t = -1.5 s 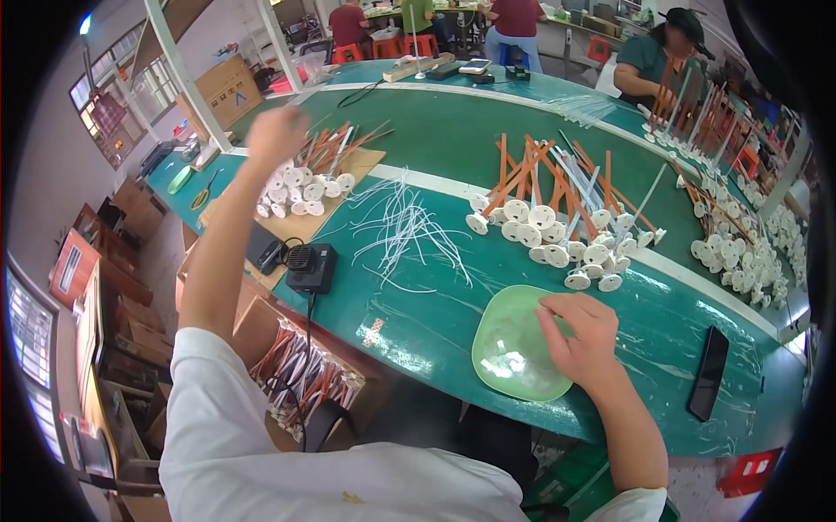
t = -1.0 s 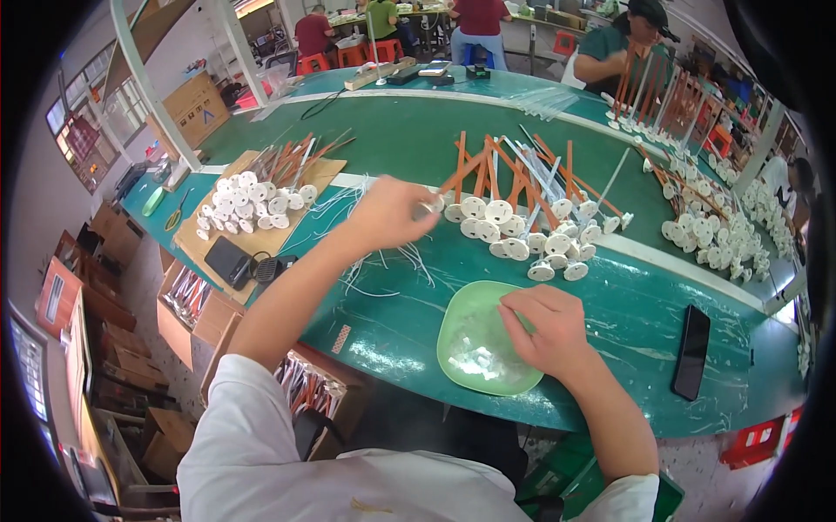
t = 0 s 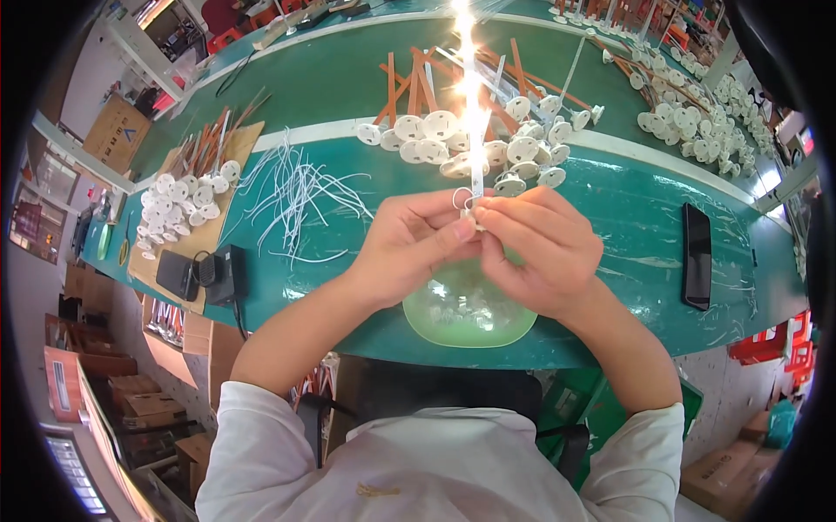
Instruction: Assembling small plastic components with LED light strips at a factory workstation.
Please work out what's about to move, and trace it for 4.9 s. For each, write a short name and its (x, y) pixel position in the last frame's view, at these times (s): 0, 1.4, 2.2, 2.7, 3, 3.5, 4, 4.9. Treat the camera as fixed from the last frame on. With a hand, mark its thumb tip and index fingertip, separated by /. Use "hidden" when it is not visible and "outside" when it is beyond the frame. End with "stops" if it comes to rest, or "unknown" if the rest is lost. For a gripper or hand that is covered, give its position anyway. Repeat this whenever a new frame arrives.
LED strip with round white base: (473, 130) (396, 124) (409, 157) (409, 159) (405, 149) (417, 154) (426, 161) (414, 161)
left hand: (468, 220)/(492, 192) (435, 187)/(452, 160) (466, 223)/(471, 187) (457, 216)/(457, 192) (459, 217)/(455, 194) (447, 203)/(450, 191) (450, 207)/(456, 199) (445, 217)/(449, 206)
right hand: (493, 228)/(489, 211) (478, 248)/(467, 232) (493, 229)/(492, 213) (491, 225)/(485, 215) (484, 217)/(494, 203) (477, 231)/(475, 219) (482, 228)/(483, 220) (481, 236)/(478, 226)

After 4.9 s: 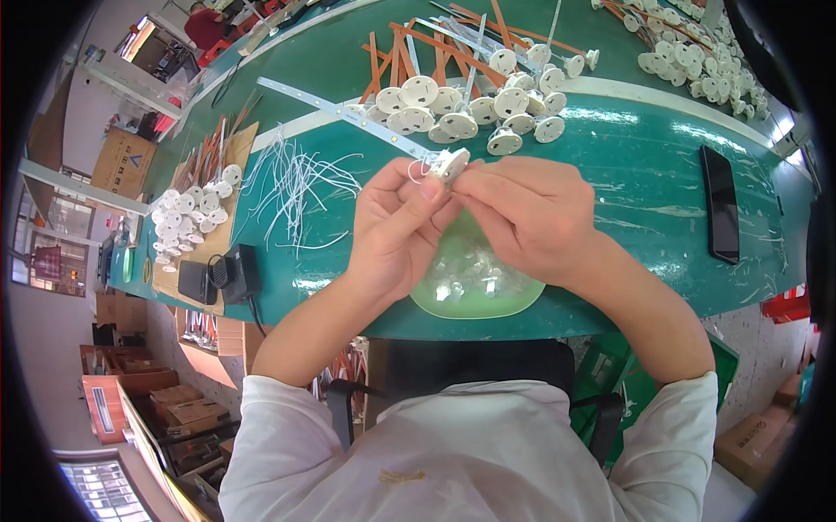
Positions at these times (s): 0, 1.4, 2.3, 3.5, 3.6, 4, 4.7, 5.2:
LED strip with round white base: (366, 124) (155, 197) hidden hidden hidden hidden hidden hidden
LED strip with round white base: hidden (344, 96) (281, 71) (424, 101) (426, 107) (369, 86) (275, 82) (366, 95)
left hand: (429, 180)/(434, 169) (151, 198)/(152, 202) (363, 115)/(350, 104) (455, 158)/(447, 170) (457, 169)/(451, 180) (465, 198)/(445, 201) (345, 103)/(348, 94) (425, 121)/(450, 110)
right hand: (473, 196)/(465, 185) (507, 217)/(506, 216) (500, 232)/(496, 229) (488, 184)/(490, 170) (494, 187)/(494, 169) (499, 196)/(488, 174) (474, 225)/(460, 185) (485, 272)/(474, 261)

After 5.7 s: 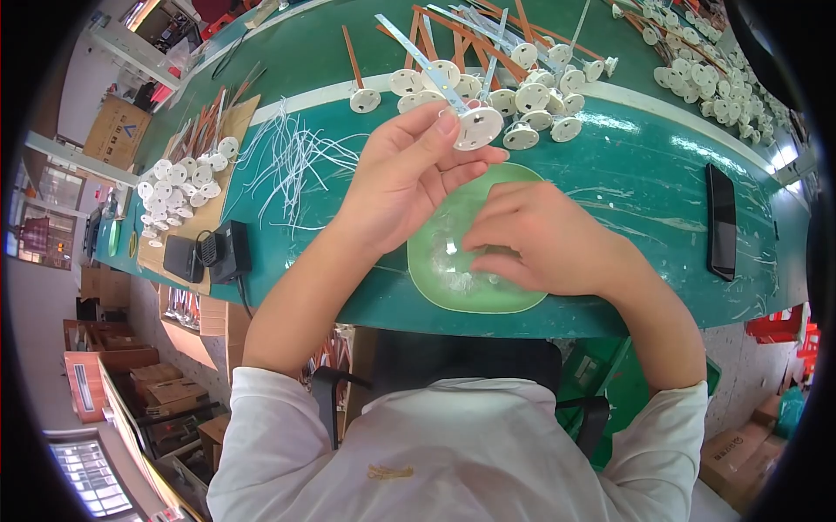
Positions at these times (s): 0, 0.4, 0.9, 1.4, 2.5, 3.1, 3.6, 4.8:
LED strip with round white base: (432, 74) (424, 78) (429, 75) (419, 72) (392, 119) (151, 94) (164, 142) hidden
LED strip with round white base: (357, 70) (357, 70) (357, 70) (357, 70) (357, 70) (357, 70) (357, 70) (460, 59)
left hand: (447, 110)/(481, 111) (462, 116)/(490, 113) (453, 116)/(494, 108) (429, 114)/(474, 96) (482, 171)/(466, 120) (147, 97)/(157, 93) (172, 152)/(154, 164) (483, 198)/(474, 143)
right hand: (489, 269)/(480, 251) (494, 207)/(490, 187) (481, 205)/(474, 191) (484, 201)/(485, 194) (514, 171)/(514, 164) (517, 180)/(513, 174) (500, 193)/(506, 196) (507, 181)/(517, 155)

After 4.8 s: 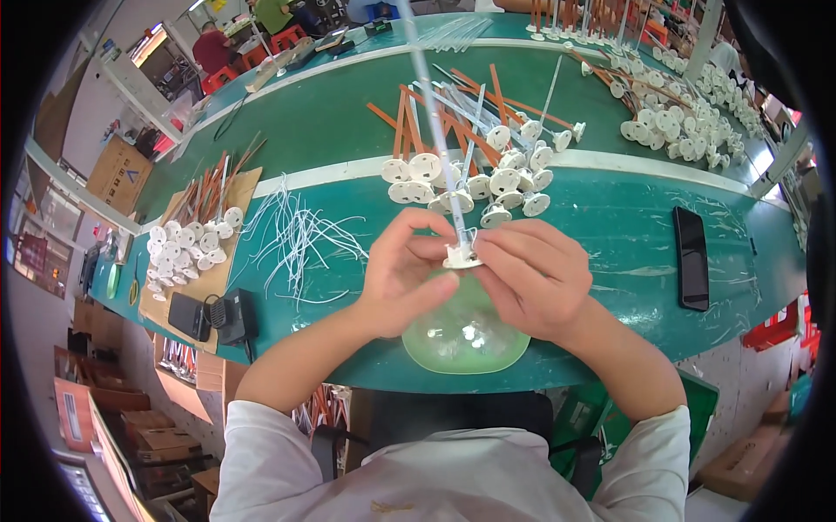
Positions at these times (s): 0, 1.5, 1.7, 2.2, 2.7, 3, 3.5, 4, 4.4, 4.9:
LED strip with round white base: (440, 150) (409, 159) (363, 174) (361, 232) (367, 214) (366, 222) (287, 139) (164, 211) hidden hidden
LED strip with round white base: hidden hidden hidden hidden hidden hidden (386, 140) (386, 140) (386, 140) (433, 142)
left hand: (461, 279)/(452, 233) (448, 238)/(453, 196) (439, 238)/(431, 195) (455, 263)/(439, 206) (442, 266)/(451, 212) (459, 260)/(458, 212) (331, 168)/(322, 143) (163, 209)/(151, 226) (384, 172)/(384, 149) (433, 205)/(414, 164)
right hand: (482, 262)/(487, 243) (487, 311)/(487, 299) (487, 259)/(486, 250) (484, 260)/(477, 248) (479, 268)/(470, 255) (481, 263)/(484, 256) (520, 223)/(516, 219) (475, 257)/(478, 255) (468, 272)/(472, 269) (482, 237)/(486, 216)

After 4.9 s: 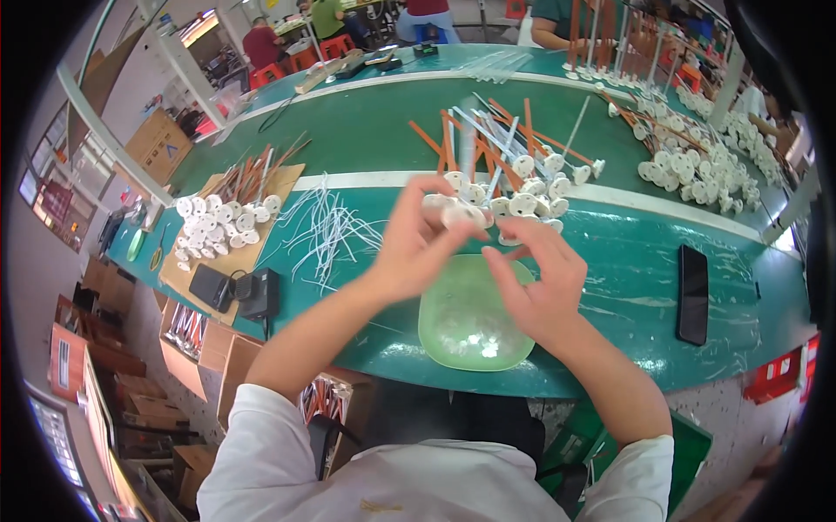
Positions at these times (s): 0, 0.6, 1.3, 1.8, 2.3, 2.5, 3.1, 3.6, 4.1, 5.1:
LED strip with round white base: (466, 163) (484, 187) (426, 155) (422, 167) (436, 180) (443, 185) (440, 185) (442, 187) (419, 178) (426, 179)
left hand: (460, 217)/(448, 180) (474, 276)/(488, 218) (446, 223)/(458, 183) (455, 251)/(465, 197) (461, 246)/(468, 198) (462, 247)/(470, 200) (461, 247)/(469, 201) (461, 250)/(471, 203) (454, 239)/(459, 196) (444, 228)/(459, 199)
right hand: (498, 249)/(504, 230) (498, 270)/(491, 254) (495, 276)/(495, 260) (494, 308)/(489, 304) (493, 322)/(482, 307) (495, 327)/(486, 319) (489, 279)/(487, 276) (483, 280)/(486, 276) (498, 259)/(495, 255) (495, 256)/(494, 247)

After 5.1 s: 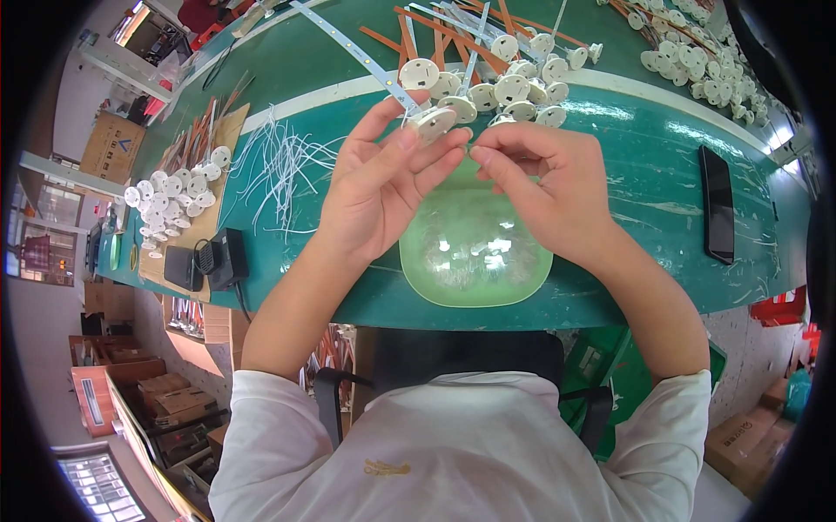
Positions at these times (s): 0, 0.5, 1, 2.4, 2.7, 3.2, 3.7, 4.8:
LED strip with round white base: (374, 69) (376, 73) (376, 92) (345, 108) (178, 88) hidden hidden hidden
LED strip with round white base: hidden hidden hidden hidden (374, 71) (374, 71) (374, 71) (464, 85)
left hand: (408, 126)/(425, 89) (398, 122)/(422, 87) (417, 139)/(427, 96) (473, 158)/(462, 102) (199, 83)/(185, 81) (145, 199)/(150, 218) (120, 185)/(120, 195) (458, 144)/(482, 106)
right hand: (486, 155)/(482, 143) (485, 153)/(477, 153) (492, 155)/(487, 145) (496, 163)/(487, 144) (517, 164)/(499, 160) (527, 184)/(520, 187) (519, 183)/(513, 184) (491, 162)/(497, 124)

